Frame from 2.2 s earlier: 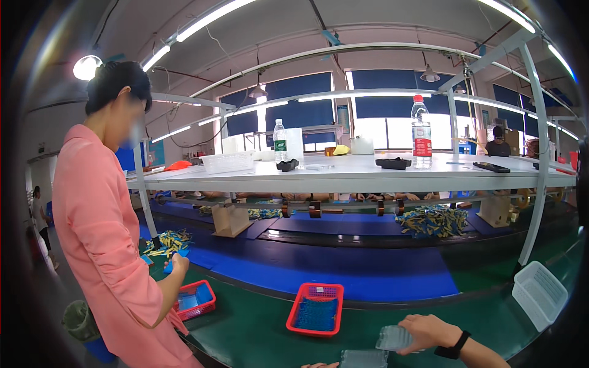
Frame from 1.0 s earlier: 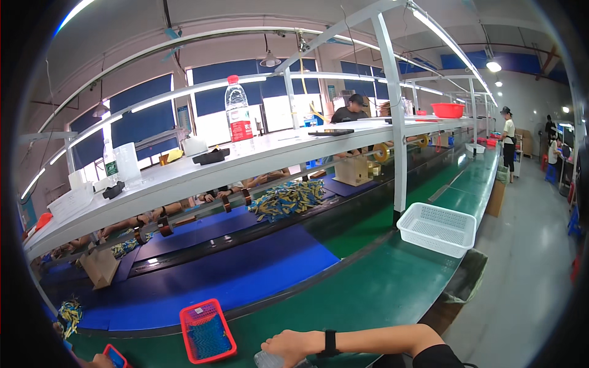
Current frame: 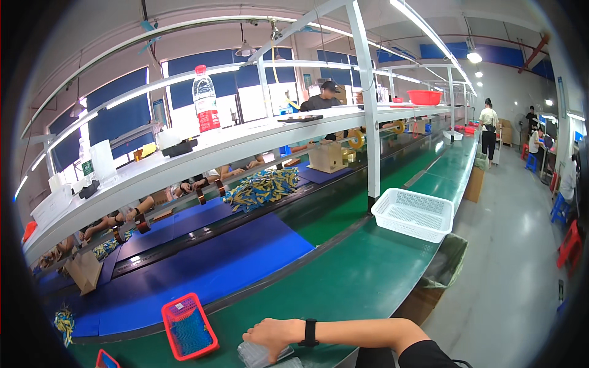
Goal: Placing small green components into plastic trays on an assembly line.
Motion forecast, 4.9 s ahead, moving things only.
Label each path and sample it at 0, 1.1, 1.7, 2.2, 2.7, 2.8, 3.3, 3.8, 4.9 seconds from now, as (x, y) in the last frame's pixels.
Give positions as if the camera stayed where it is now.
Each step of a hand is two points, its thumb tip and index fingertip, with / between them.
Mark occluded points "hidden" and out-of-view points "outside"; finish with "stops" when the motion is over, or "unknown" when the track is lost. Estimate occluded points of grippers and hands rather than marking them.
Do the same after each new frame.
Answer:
stack of clear plastic trays: (260, 353) (217, 128) (216, 126) (193, 136) stops
stack of clear plastic trays: (289, 364) (289, 364) (289, 364) (289, 364) (289, 364) (262, 344) (264, 367) (259, 350) (294, 260)
left hand: outside outside/(251, 363) outside outside/(264, 367) outside outside/(260, 359) outside outside outside
right hand: (274, 362)/(255, 341) (274, 150)/(262, 117) (251, 135)/(261, 122) (231, 96)/(241, 82) outside outside/(269, 357) outside/(272, 367) (280, 354)/(254, 339) (313, 275)/(293, 237)

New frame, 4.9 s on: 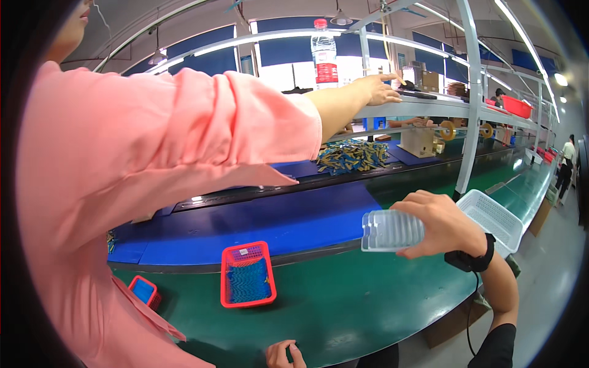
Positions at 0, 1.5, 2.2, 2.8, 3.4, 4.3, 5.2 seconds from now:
stack of clear plastic trays: (393, 231) (342, 318) (306, 338) (293, 347) (218, 335) hidden hidden
left hand: (291, 346)/(293, 343) (297, 344)/(295, 340) (296, 341)/(273, 327) (287, 350)/(285, 341) (214, 347)/(241, 348) (265, 345)/(266, 343) (283, 345)/(279, 343)
right hand: (405, 251)/(398, 208) (351, 332)/(344, 306) (321, 350)/(307, 324) (310, 357)/(284, 333) (321, 346)/(306, 314) (359, 345)/(352, 328) (403, 308)/(402, 303)

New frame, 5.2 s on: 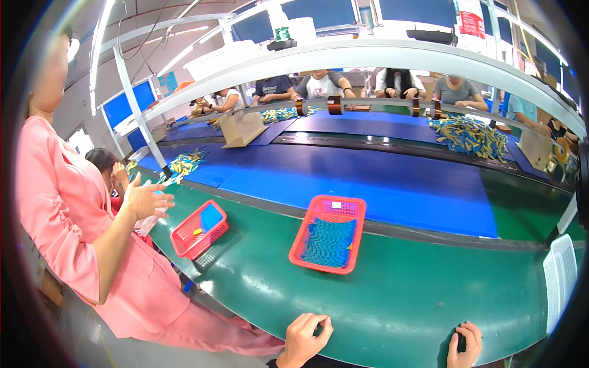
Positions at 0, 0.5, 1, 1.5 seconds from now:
left hand: (329, 321)/(326, 318) (329, 322)/(327, 321) (327, 320)/(326, 319) (318, 319)/(311, 305)
right hand: (459, 335)/(461, 329) (455, 337)/(459, 330) (454, 335)/(458, 328) (444, 340)/(459, 322)

